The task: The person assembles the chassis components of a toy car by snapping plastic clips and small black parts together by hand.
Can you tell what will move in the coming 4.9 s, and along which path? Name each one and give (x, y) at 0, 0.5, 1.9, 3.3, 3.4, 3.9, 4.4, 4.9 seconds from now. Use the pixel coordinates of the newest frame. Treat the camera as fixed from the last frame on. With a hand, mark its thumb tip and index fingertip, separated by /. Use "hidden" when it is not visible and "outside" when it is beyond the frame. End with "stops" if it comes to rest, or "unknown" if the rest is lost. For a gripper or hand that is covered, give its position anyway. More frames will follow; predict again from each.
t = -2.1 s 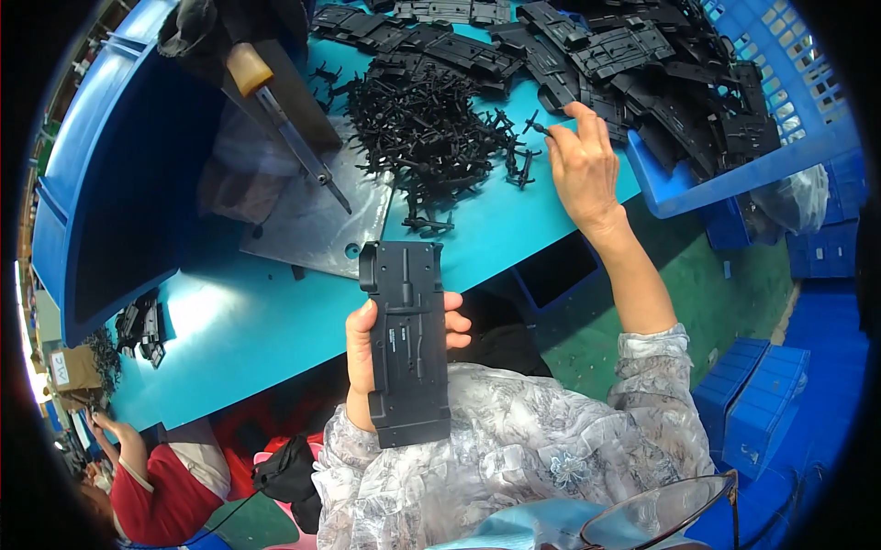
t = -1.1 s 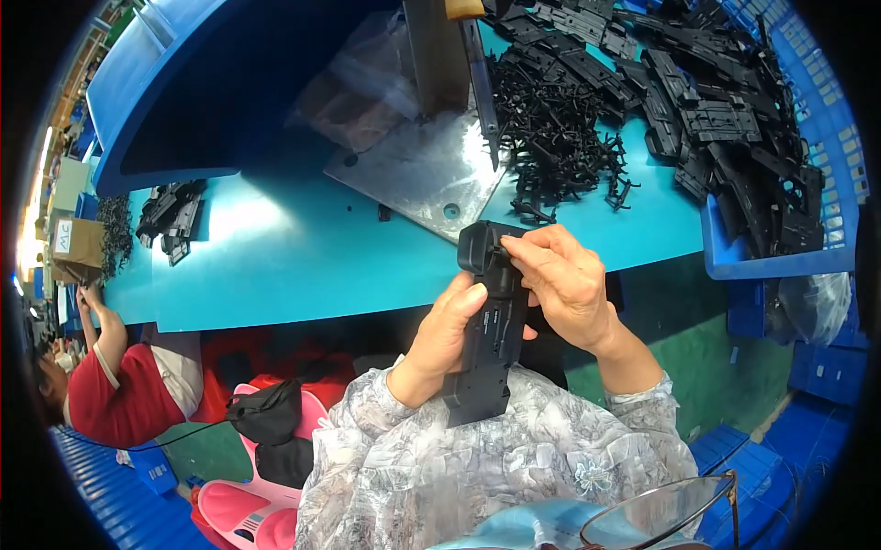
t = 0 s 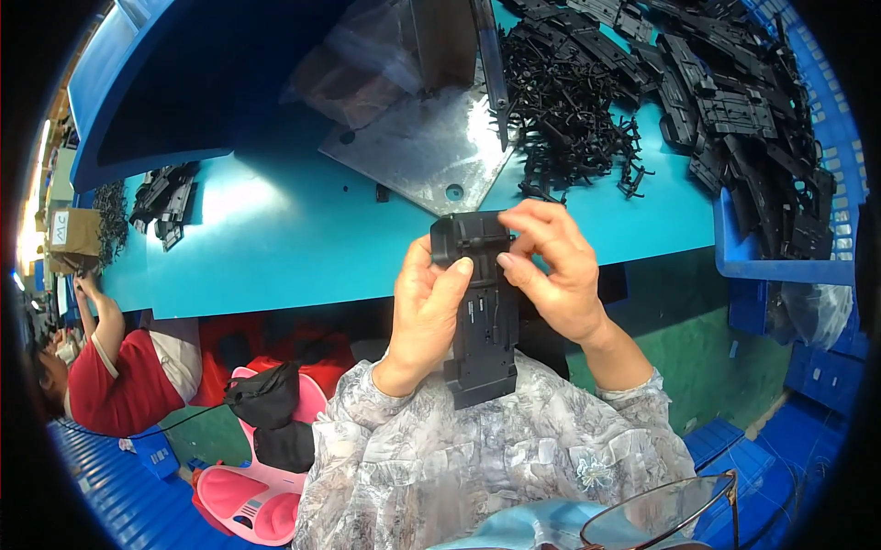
black toy car chassis: (479, 309) (478, 311) (489, 290) (495, 280) stops
left hand: (467, 262)/(464, 234) (467, 265)/(464, 237) (454, 219)/(450, 193) (423, 175)/(452, 161) stops
right hand: (510, 257)/(510, 224) (516, 254)/(509, 230) (548, 221)/(508, 216) (546, 163)/(523, 176) (545, 162)/(523, 176) (550, 164)/(524, 172) stops

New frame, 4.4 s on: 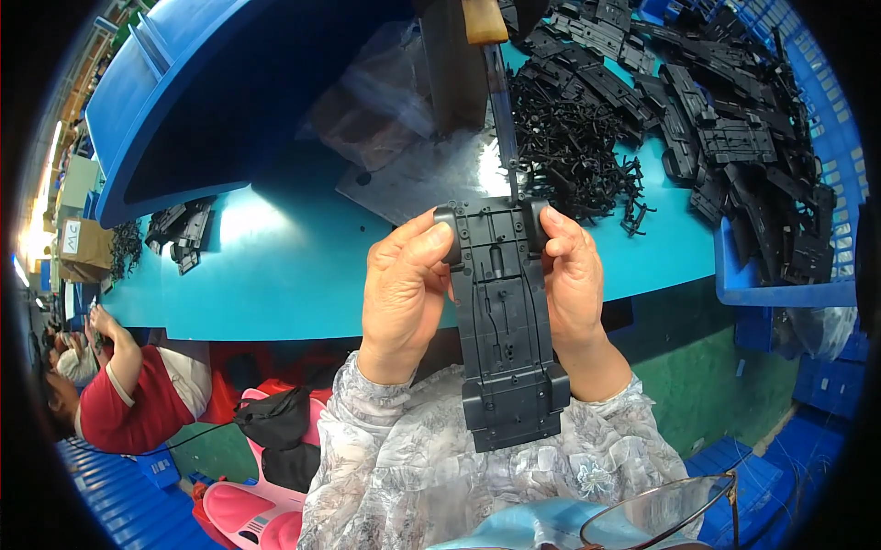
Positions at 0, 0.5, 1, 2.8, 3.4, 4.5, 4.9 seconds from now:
black toy car chassis: (505, 320) (503, 321) (506, 321) (487, 289) stops
left hand: (442, 224)/(464, 205) (442, 228)/(463, 210) (450, 229)/(469, 207) (432, 179)/(458, 180) (432, 172)/(457, 172) stops
right hand: (552, 216)/(529, 224) (555, 219)/(532, 224) (557, 218)/(533, 227) (544, 187)/(545, 193) (548, 172)/(547, 178) stops

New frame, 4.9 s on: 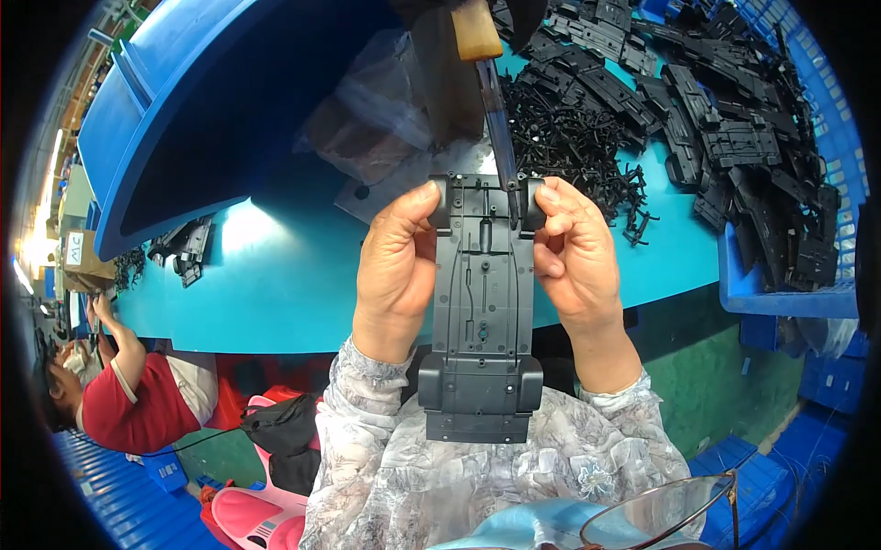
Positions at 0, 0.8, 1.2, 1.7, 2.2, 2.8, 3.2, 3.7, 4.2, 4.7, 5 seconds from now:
black toy car chassis: (482, 304) (507, 328) (512, 343) (524, 342) (528, 339) stops
left hand: (426, 190)/(452, 189) (450, 229)/(476, 227) (455, 246)/(479, 241) (464, 244)/(488, 241) unknown
right hand: (547, 188)/(542, 189) (554, 220)/(548, 224) (567, 235)/(558, 235) (577, 236)/(566, 236) (589, 240)/(573, 236) (590, 237)/(577, 236) (594, 240)/(577, 237) stops

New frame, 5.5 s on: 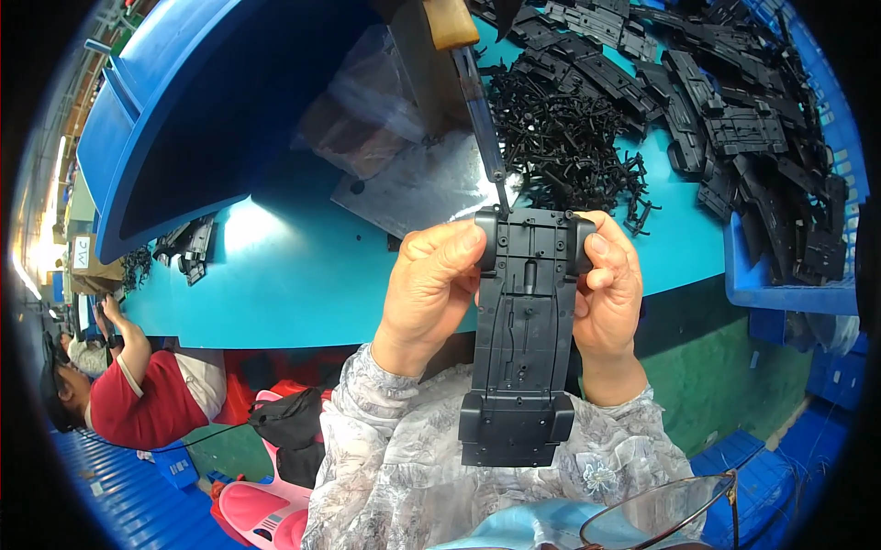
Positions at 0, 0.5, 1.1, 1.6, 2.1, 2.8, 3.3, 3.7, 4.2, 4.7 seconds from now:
black toy car chassis: (523, 334) (517, 323) (522, 310) (526, 306) (528, 306) (526, 306) (528, 308) (522, 313) (507, 331) (491, 334)
left hand: (472, 233)/(507, 233) (462, 212)/(497, 215) (464, 190)/(497, 191) (466, 183)/(496, 181) (469, 180)/(502, 177) (469, 179)/(500, 178) (468, 181)/(507, 183) (460, 197)/(499, 198) (448, 232)/(478, 228) (435, 249)/(463, 239)
right hand: (591, 236)/(580, 230) (579, 215)/(566, 214) (587, 193)/(578, 200) (590, 182)/(580, 196) (597, 180)/(586, 197) (596, 182)/(586, 197) (599, 185)/(582, 195) (587, 195)/(572, 202) (562, 220)/(547, 222) (544, 231)/(529, 229)

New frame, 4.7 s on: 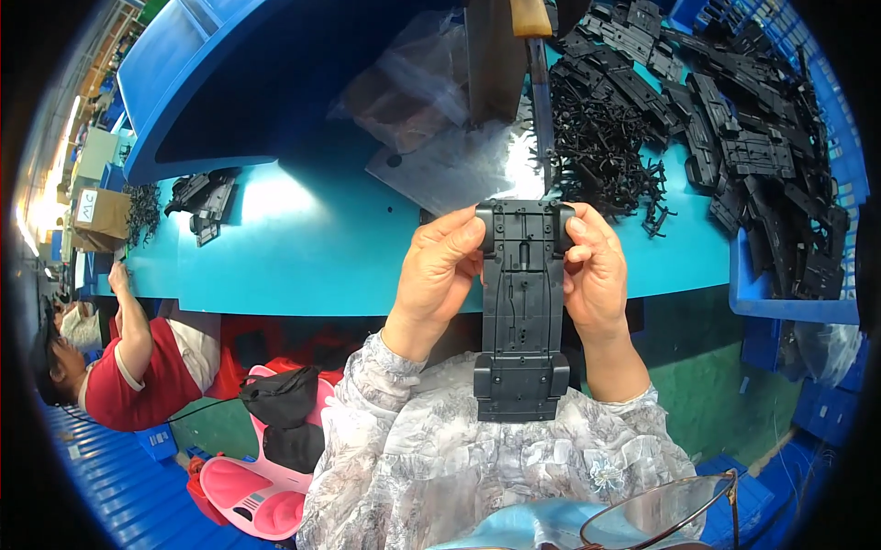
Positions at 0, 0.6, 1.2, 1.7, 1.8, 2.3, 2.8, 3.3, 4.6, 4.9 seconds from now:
black toy car chassis: (522, 309) (313, 288) (269, 225) stops
black toy car chassis: (639, 94) (639, 94) (646, 86) (574, 238) (547, 303) (518, 323) (508, 323) hidden (518, 337) (517, 341)
small black plastic clip: hidden hidden hidden hidden hidden hidden hidden (642, 212) (550, 277) (538, 276)
left hand: (474, 222)/(499, 219) (259, 238)/(265, 230) (206, 217)/(199, 218) (427, 282)/(463, 268) (457, 256)/(515, 262) (519, 320)/(541, 266) (515, 300)/(508, 231) unknown
right hand: (576, 218)/(562, 216) (669, 183)/(660, 174) (696, 123)/(694, 120) (695, 217)/(683, 219) (651, 247)/(641, 255) (656, 208)/(650, 205) (655, 225)/(658, 217) (649, 233)/(655, 214) (563, 283)/(567, 272) (557, 289)/(554, 274)

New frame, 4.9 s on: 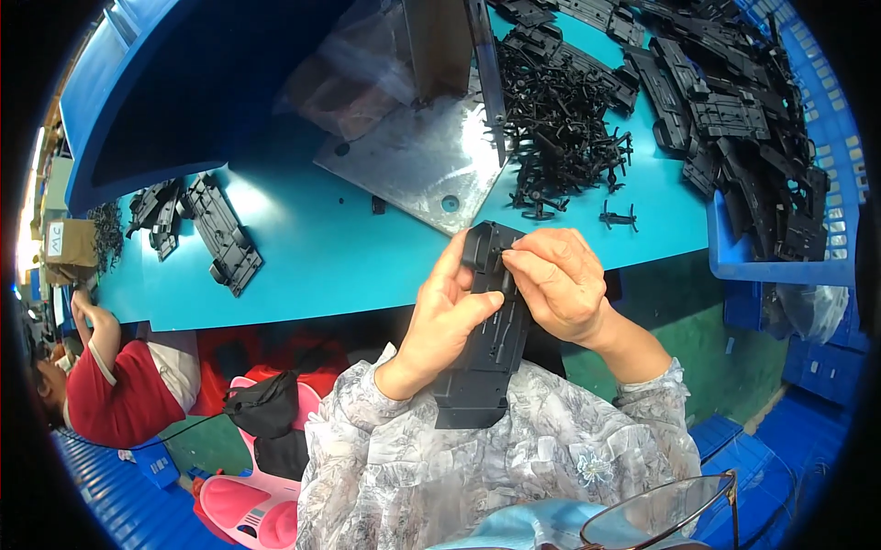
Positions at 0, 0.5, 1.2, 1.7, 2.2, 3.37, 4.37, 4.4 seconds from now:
black toy car chassis: (487, 327) (486, 327) (483, 328) (478, 330) (475, 326) (462, 322) (455, 291) (455, 292)
left hand: (497, 297)/(476, 228) (498, 300)/(475, 230) (497, 300)/(476, 229) (486, 282)/(472, 233) (468, 274)/(468, 246) (472, 258)/(461, 217) (416, 224)/(428, 216) (414, 222)/(430, 215)
right hand: (524, 267)/(519, 253) (522, 264)/(523, 251) (515, 260)/(520, 249) (500, 266)/(506, 252) (523, 272)/(523, 247) (494, 282)/(502, 240) (491, 220)/(455, 223) (492, 219)/(455, 226)

